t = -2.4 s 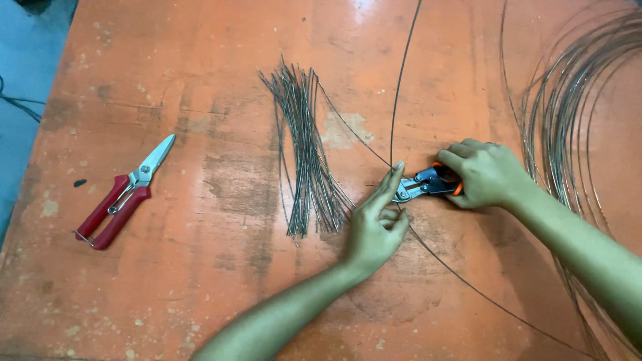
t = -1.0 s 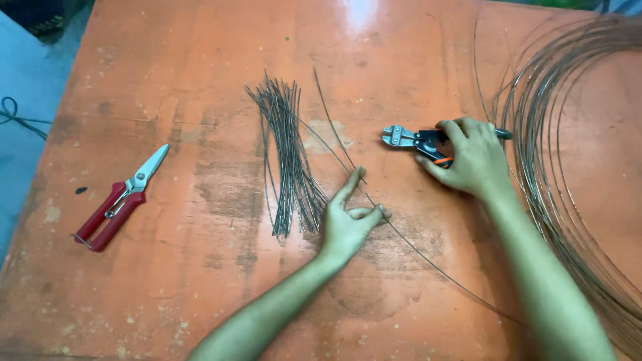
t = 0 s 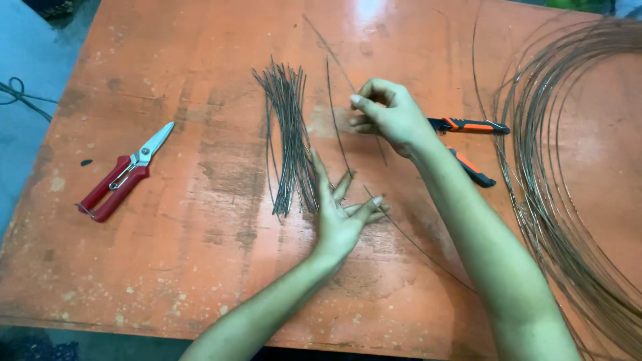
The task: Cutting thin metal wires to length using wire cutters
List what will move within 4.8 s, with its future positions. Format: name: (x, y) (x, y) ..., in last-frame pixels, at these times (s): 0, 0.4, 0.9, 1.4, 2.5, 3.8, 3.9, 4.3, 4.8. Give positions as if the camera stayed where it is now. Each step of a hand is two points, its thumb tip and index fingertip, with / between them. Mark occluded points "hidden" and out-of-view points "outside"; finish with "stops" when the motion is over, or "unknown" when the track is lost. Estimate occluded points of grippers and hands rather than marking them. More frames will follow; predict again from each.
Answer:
long thin wire strand: (416, 246) (387, 222) (356, 186) (357, 168) (359, 169) (356, 166) (356, 167) (352, 165) (378, 192)
short curved wire piece: (335, 120) (339, 99) stops
short thin wire piece: (352, 88) (368, 153) (338, 151) (345, 133) (341, 126) (339, 119) (338, 119) (335, 117) (332, 129)
left hand: (380, 197)/(311, 160) (321, 158)/(290, 132) (323, 101)/(315, 94) (339, 99)/(341, 91) (333, 99)/(335, 106) (340, 100)/(340, 90) (339, 102)/(340, 90) (337, 102)/(341, 92) (321, 98)/(325, 90)
right hand: (352, 98)/(354, 103) (414, 191)/(400, 184) (362, 198)/(357, 192) (364, 178)/(360, 174) (364, 171)/(362, 169) (358, 173)/(354, 169) (359, 172)/(353, 168) (358, 171)/(345, 160) (385, 182)/(372, 185)

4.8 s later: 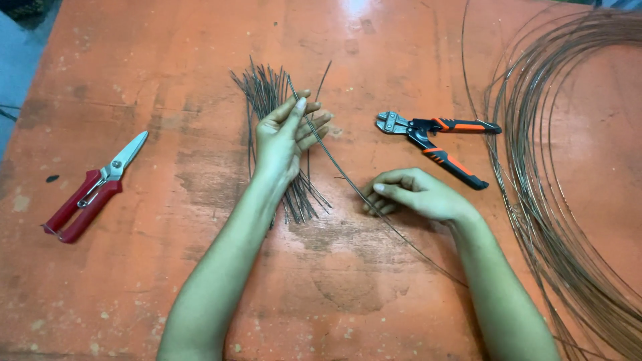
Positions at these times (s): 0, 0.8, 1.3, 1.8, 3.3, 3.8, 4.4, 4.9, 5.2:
orange and black wire cutters: (429, 136) (429, 136) (429, 136) (429, 136) (429, 136) (429, 133) (429, 138) (430, 139) (443, 128)
long thin wire strand: (366, 201) (360, 203) (364, 198) (393, 200) (403, 228) stops
short thin wire piece: (316, 135) (316, 136) (324, 135) (353, 118) (355, 140) stops
left hand: (304, 102)/(308, 93) (304, 103)/(310, 97) (323, 117)/(323, 100) (378, 163)/(356, 100) (398, 216)/(373, 154) (404, 228)/(376, 155) stops
right hand: (373, 189)/(361, 193) (359, 208)/(354, 200) (361, 201)/(358, 193) (377, 183)/(374, 177) (450, 198)/(453, 119) (446, 176)/(452, 112) (447, 181)/(458, 124) (450, 180)/(461, 122) (449, 175)/(461, 123)

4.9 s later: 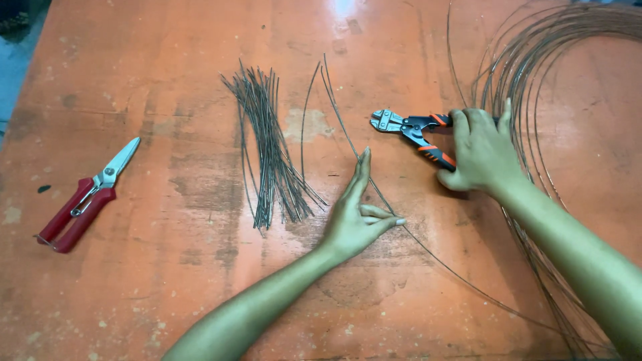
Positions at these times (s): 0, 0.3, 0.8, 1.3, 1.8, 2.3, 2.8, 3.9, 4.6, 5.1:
orange and black wire cutters: (423, 133) (436, 123) (533, 87) (461, 188) (453, 205) (444, 207) (441, 211) (434, 211) (433, 214) (430, 215)
long thin wire strand: (402, 226) (403, 225) (403, 225) (407, 230) (408, 231) (407, 230) (408, 235) (407, 234) (410, 236) (416, 239)
short thin wire piece: (347, 135) (348, 135) (349, 137) (349, 138) (352, 137) (350, 136) (353, 129) (357, 127) (358, 129) (361, 134)
left hand: (399, 221)/(367, 152) (399, 220)/(367, 152) (403, 223)/(365, 153) (405, 228)/(365, 153) (406, 230)/(367, 153) (399, 226)/(367, 153) (402, 233)/(375, 155) (408, 229)/(385, 158) (409, 228)/(386, 159) (411, 224)/(391, 155)
right hand: (444, 173)/(453, 116) (443, 169)/(452, 117) (507, 141)/(490, 90) (482, 200)/(466, 165) (484, 218)/(458, 181) (469, 219)/(448, 186) (472, 221)/(453, 186) (455, 227)/(451, 196) (454, 225)/(455, 202) (458, 234)/(456, 202)

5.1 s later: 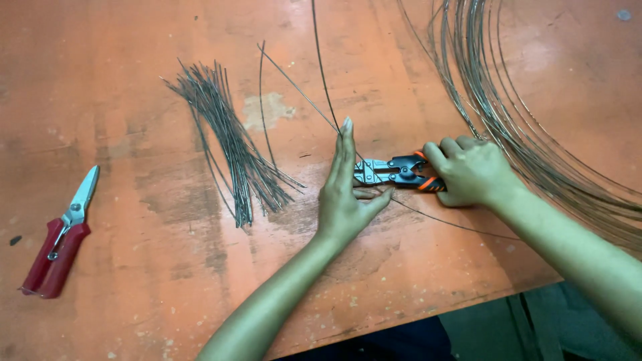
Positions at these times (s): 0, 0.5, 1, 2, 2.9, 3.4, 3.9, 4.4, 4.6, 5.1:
orange and black wire cutters: (409, 171) (409, 173) (413, 172) (403, 110) (412, 113) stops
long thin wire strand: (394, 200) (395, 201) (413, 204) (446, 208) (436, 217) (290, 109) (251, 93) (297, 156) (321, 161) (337, 187)
short thin wire piece: (313, 105) (319, 113) (311, 118) (314, 144) (258, 126) (246, 119) (243, 111) stops
short thin wire piece: hidden hidden (295, 99) (333, 154) (260, 128) (245, 122) (242, 114) stops
left hand: (387, 185)/(347, 120) (387, 187)/(346, 123) (386, 187)/(332, 123) (360, 176)/(356, 170) (275, 165)/(258, 143) (267, 164)/(258, 149) (258, 161)/(247, 143) (327, 179)/(318, 164) (335, 167)/(333, 164) (300, 162)/(295, 170)
right hand: (442, 184)/(433, 152) (442, 187)/(436, 157) (438, 179)/(444, 161) (402, 138)/(421, 91) (451, 230)/(443, 222) (286, 104)/(298, 125) (237, 78)/(237, 92) (216, 71)/(219, 90) (219, 67)/(219, 83) (432, 198)/(411, 192)

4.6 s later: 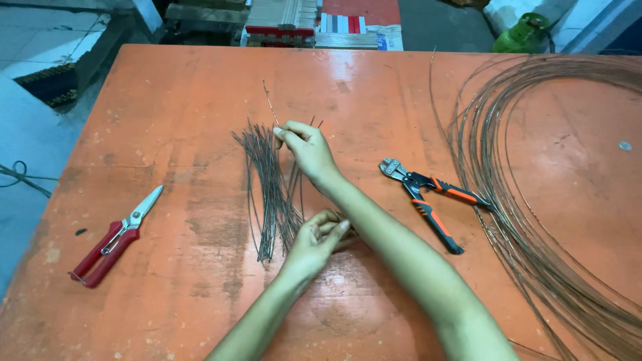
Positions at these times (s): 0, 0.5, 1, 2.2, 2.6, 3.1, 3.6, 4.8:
long thin wire strand: (341, 216) (351, 240) (344, 252) (346, 225) (342, 223) (339, 226) (339, 229) (320, 228)
short thin wire piece: (293, 172) (293, 172) (293, 172) (286, 156) (275, 154) hidden hidden hidden
short thin wire piece: (292, 174) (292, 174) (292, 174) (284, 159) hidden hidden hidden hidden
short thin wire piece: hidden hidden hidden hidden hidden hidden (263, 217) (292, 176)
left hand: (352, 223)/(351, 221) (324, 213)/(318, 219) (304, 202)/(301, 204) (301, 199)/(300, 186) (287, 194)/(269, 166) (260, 192)/(263, 165) (259, 186)/(256, 177) (292, 198)/(260, 184)
right hand: (279, 131)/(276, 142) (432, 266)/(415, 258) (456, 328)/(465, 343) (330, 186)/(331, 186) (328, 194)/(330, 194) (325, 196)/(328, 197) (320, 198)/(325, 198) (303, 197)/(298, 209)

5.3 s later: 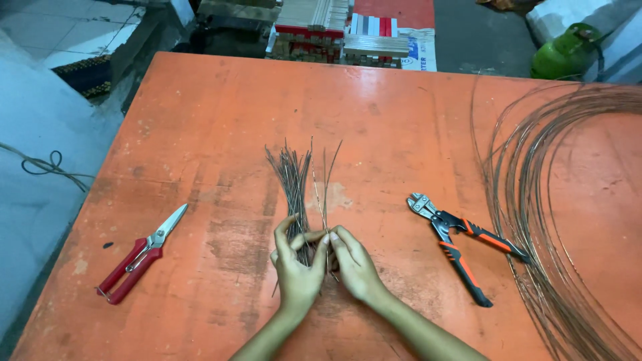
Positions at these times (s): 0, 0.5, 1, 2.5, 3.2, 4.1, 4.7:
long thin wire strand: (334, 259) (332, 259) (338, 243) (352, 256) (358, 274) (376, 259) (375, 264)
short thin wire piece: (325, 216) (323, 224) (332, 208) (340, 204) (340, 217) (343, 173) (342, 180)
left hand: (327, 239)/(298, 218) (325, 238)/(310, 229) (315, 218)/(300, 211) (339, 187)/(341, 185) (336, 176)/(334, 175) (369, 259)/(345, 213) (378, 254)/(368, 225)
right hand: (331, 236)/(326, 249) (328, 235)/(330, 253) (336, 231)/(335, 245) (351, 261)/(361, 275) (355, 276)/(374, 290) (352, 208)/(348, 208) (347, 209)/(345, 214)

